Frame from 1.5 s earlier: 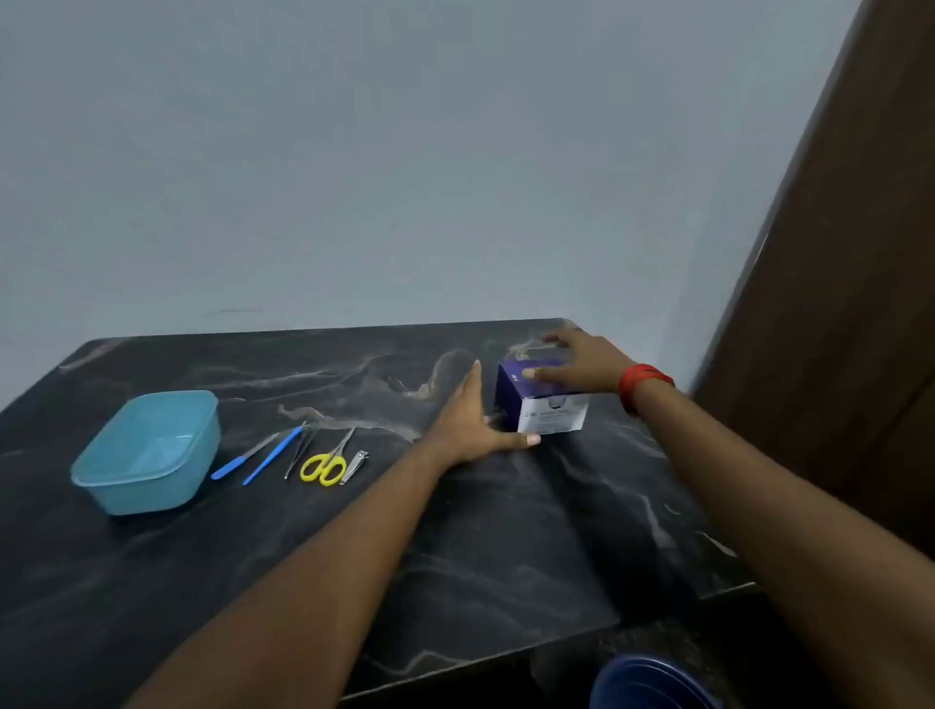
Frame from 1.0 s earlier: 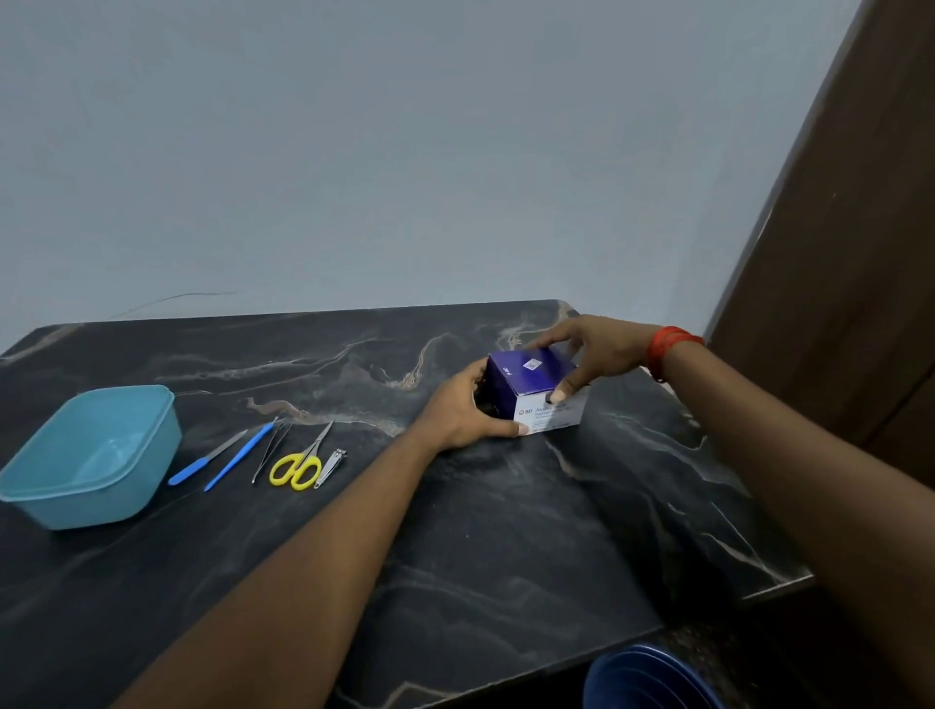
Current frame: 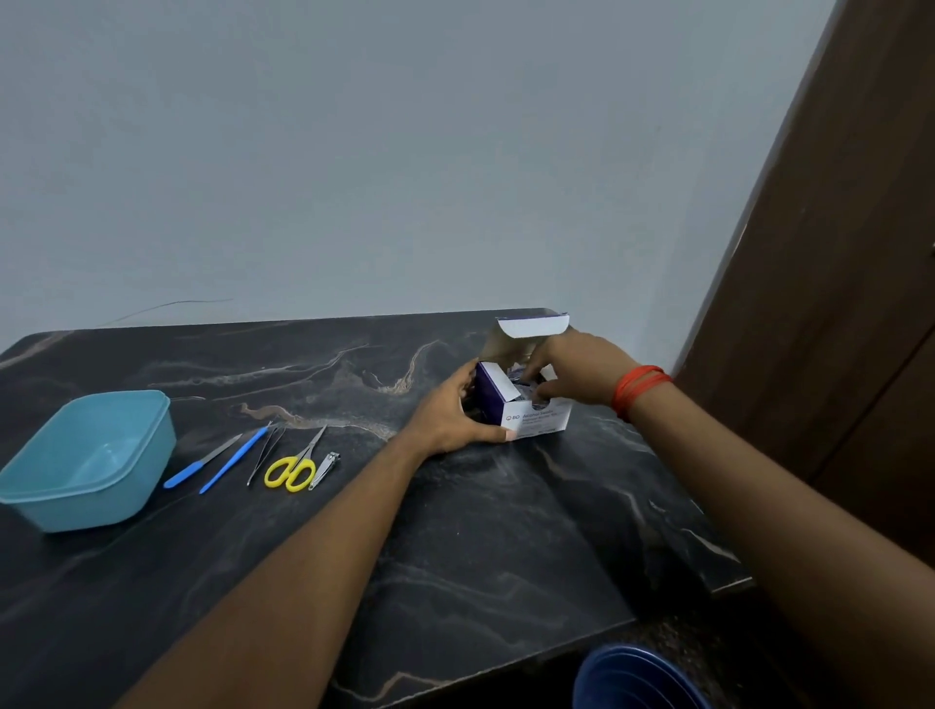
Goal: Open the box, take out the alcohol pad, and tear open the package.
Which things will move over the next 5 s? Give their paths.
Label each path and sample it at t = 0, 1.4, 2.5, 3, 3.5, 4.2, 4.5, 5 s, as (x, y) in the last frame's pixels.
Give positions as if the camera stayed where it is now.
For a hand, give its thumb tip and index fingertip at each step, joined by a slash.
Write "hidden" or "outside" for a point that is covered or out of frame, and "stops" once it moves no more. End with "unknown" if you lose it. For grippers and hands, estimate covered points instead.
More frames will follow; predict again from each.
printed alcohol pad packet: hidden (571, 319) (326, 380) (328, 381) (332, 386) (341, 398) (358, 385) (332, 391)
left hand: (509, 440)/(486, 364) (521, 435)/(484, 372) (320, 387)/(323, 385) (324, 385)/(326, 379) (329, 388)/(329, 379) (335, 395)/(336, 390) (330, 391)/(332, 384) (324, 388)/(322, 387)
right hand: (537, 397)/(530, 390) (589, 302)/(584, 313) (359, 373)/(349, 368) (366, 370)/(352, 366) (363, 387)/(354, 375) (369, 397)/(362, 403) (386, 386)/(379, 388) (388, 394)/(386, 405)

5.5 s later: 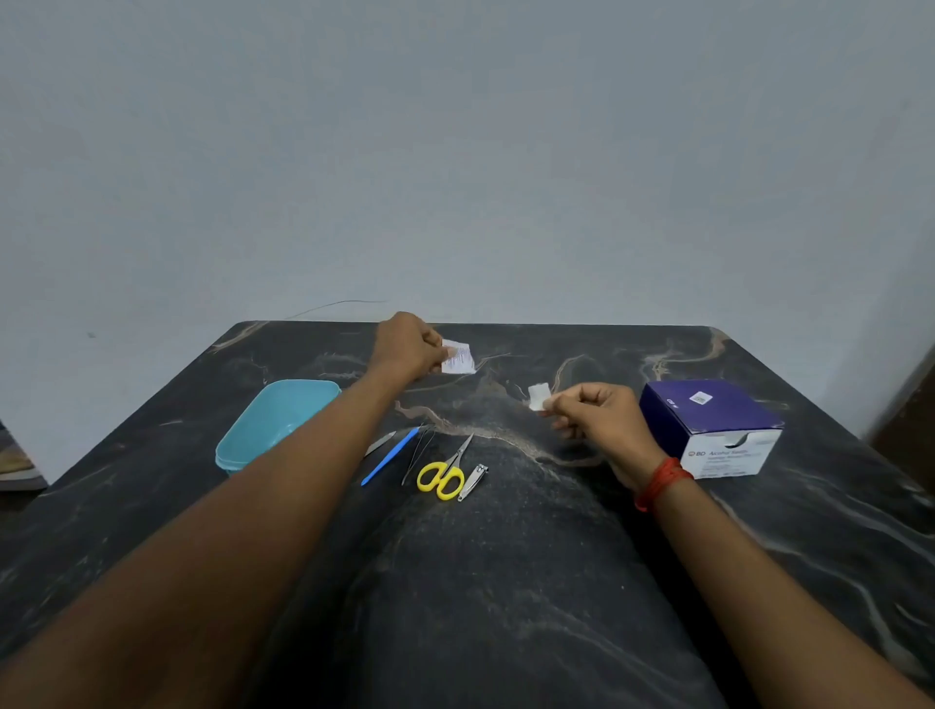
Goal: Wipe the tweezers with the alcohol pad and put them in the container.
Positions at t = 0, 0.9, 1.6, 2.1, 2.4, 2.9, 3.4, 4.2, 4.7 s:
printed alcohol pad packet: (457, 357) (437, 385) stops
white alcohol pad: (539, 396) (528, 403) (528, 401) (512, 397) (506, 392) (526, 381) (524, 381) (523, 378) (523, 390)
blue-handled metal nail file: (378, 443) hidden hidden (486, 435) (484, 431) (507, 413) (505, 407) (501, 407) (502, 416)
left hand: (450, 351)/(439, 349) (363, 444)/(368, 421) (447, 386)/(445, 388) (492, 410)/(489, 415) (488, 407)/(487, 414) (496, 423)/(504, 420) (493, 420)/(500, 418) (501, 432)/(486, 417) (504, 438)/(491, 423)
right hand: (552, 404)/(550, 412) (541, 412)/(546, 417) (540, 410)/(546, 417) (521, 408)/(532, 414) (522, 390)/(518, 386) (529, 381)/(535, 354) (525, 381)/(538, 356) (530, 383)/(536, 358) (521, 389)/(533, 362)

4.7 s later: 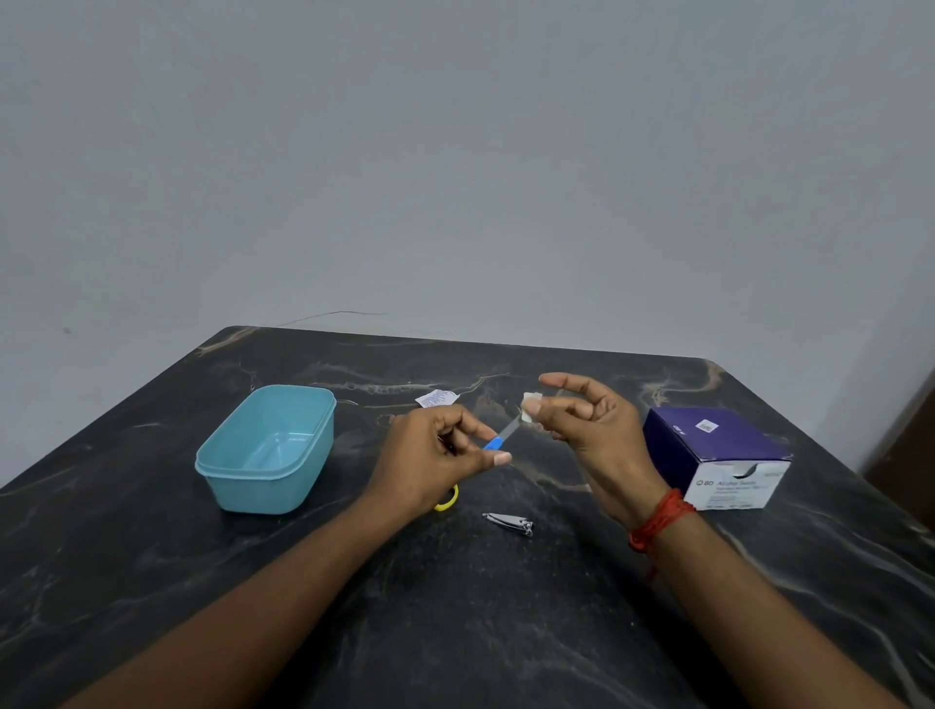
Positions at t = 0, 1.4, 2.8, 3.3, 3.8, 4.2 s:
white alcohol pad: (530, 406) (509, 420) (511, 414) (518, 407) (510, 414) (537, 390)
blue-handled metal nail file: (504, 434) (504, 412) (498, 405) (506, 423) (503, 410) (511, 422)
left hand: (508, 456)/(495, 440) (500, 444)/(491, 433) (491, 439)/(481, 418) (499, 454)/(485, 441) (497, 443)/(483, 433) (502, 452)/(488, 441)
right hand: (529, 405)/(540, 378) (508, 422)/(522, 394) (518, 414)/(525, 385) (519, 406)/(531, 380) (511, 415)/(524, 388) (539, 391)/(551, 369)

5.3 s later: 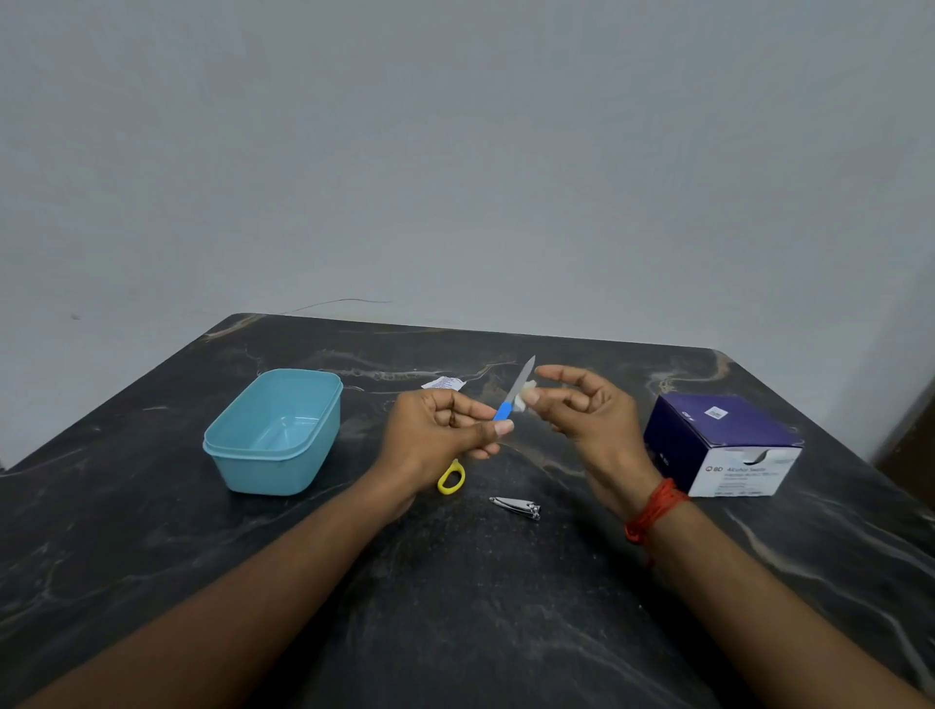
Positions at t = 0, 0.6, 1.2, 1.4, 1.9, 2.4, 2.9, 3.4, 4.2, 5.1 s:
white alcohol pad: (524, 395) (509, 410) (496, 435) (509, 420) (542, 370) (545, 370) (547, 373) (492, 435) (489, 439) (538, 381)
blue-handled metal nail file: (513, 395) (512, 406) (478, 401) (482, 394) (521, 402) (521, 402) (522, 403) (477, 402) (476, 404) (499, 381)
left hand: (505, 428)/(491, 419) (482, 378)/(479, 381) (470, 374)/(467, 370) (468, 375)/(463, 369) (514, 432)/(504, 430) (514, 428)/(505, 428) (514, 431)/(504, 431) (467, 372)/(466, 381) (467, 378)/(464, 377) (473, 383)/(472, 387)
right hand: (529, 394)/(539, 369) (511, 410)/(510, 410) (495, 430)/(498, 427) (507, 416)/(506, 419) (540, 374)/(532, 374) (549, 370)/(537, 370) (552, 372)/(542, 370) (492, 431)/(494, 431) (489, 435)/(489, 430) (541, 380)/(536, 377)

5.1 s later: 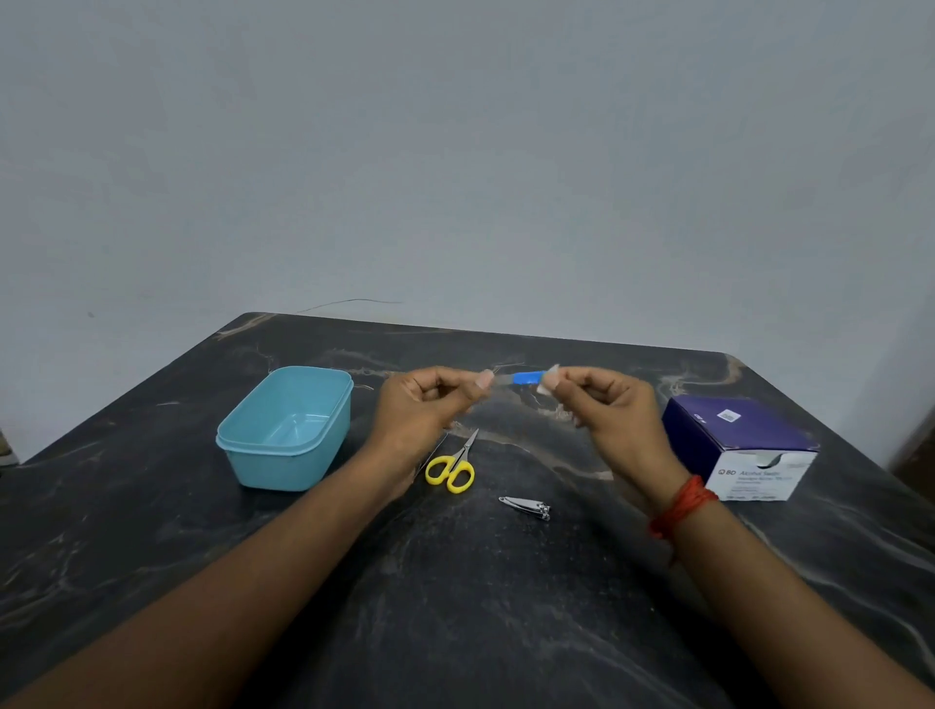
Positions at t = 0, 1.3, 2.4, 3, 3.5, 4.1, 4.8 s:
white alcohol pad: (549, 380) (527, 416) (526, 408) (516, 416) (513, 420) (517, 426) (562, 372)
blue-handled metal nail file: (510, 380) (517, 413) (516, 404) (510, 412) (504, 404) (501, 401) (522, 417)
left hand: (484, 382)/(482, 386) (504, 410)/(498, 403) (489, 390)/(498, 382) (495, 396)/(501, 388) (488, 386)/(492, 375) (479, 380)/(482, 366) (513, 421)/(515, 420)
right hand: (552, 379)/(547, 377) (524, 420)/(521, 414) (521, 409)/(536, 397) (515, 420)/(516, 412) (511, 422)/(516, 417) (513, 426)/(518, 424) (566, 371)/(564, 368)

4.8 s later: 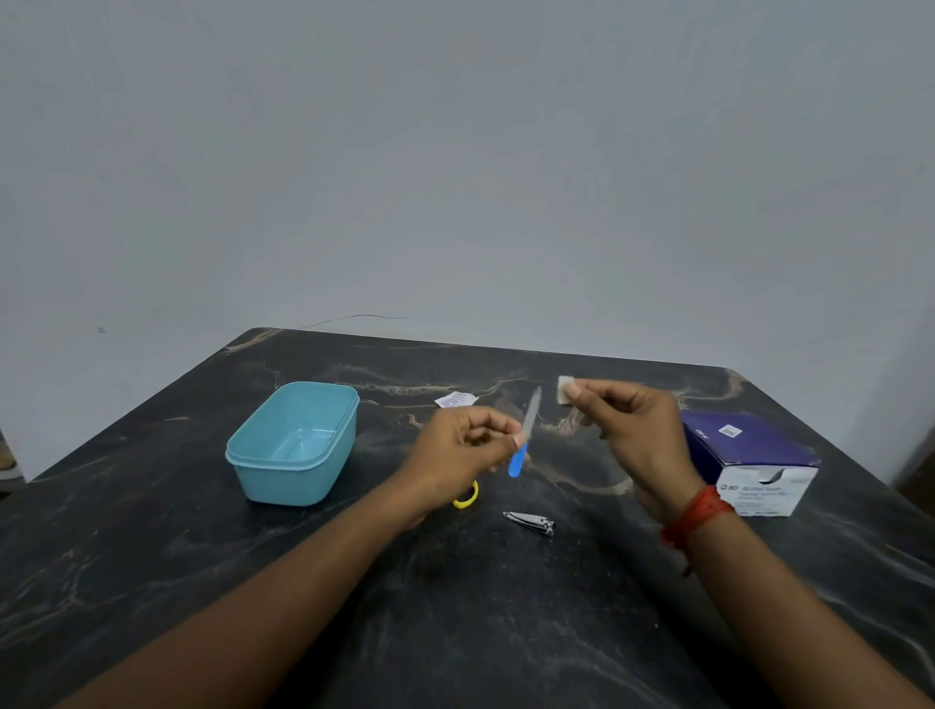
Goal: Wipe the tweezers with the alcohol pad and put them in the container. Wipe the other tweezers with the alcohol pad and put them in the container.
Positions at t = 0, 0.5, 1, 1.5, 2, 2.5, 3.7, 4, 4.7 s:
white alcohol pad: (565, 389) (550, 401) (538, 404) (546, 415) (539, 415) (542, 415) (540, 434) (535, 417) (528, 411)
blue-handled metal nail file: (526, 433) (528, 441) (519, 445) (320, 378) hidden hidden hidden hidden hidden
slim blue manicure tool: hidden hidden hidden (409, 483) (409, 483) (420, 477) (498, 422) (506, 431) (515, 438)
left hand: (517, 437)/(519, 436) (521, 449)/(526, 445) (522, 447)/(519, 446) (310, 388)/(308, 399) (440, 451)/(410, 449) (426, 458)/(395, 460) (486, 423)/(485, 427) (497, 432)/(492, 436) (508, 438)/(503, 438)
right hand: (569, 388)/(567, 385) (551, 399)/(548, 404) (543, 403)/(538, 408) (548, 417)/(556, 425) (542, 423)/(544, 415) (549, 423)/(548, 409) (543, 445)/(544, 417) (548, 424)/(542, 401) (534, 408)/(539, 407)

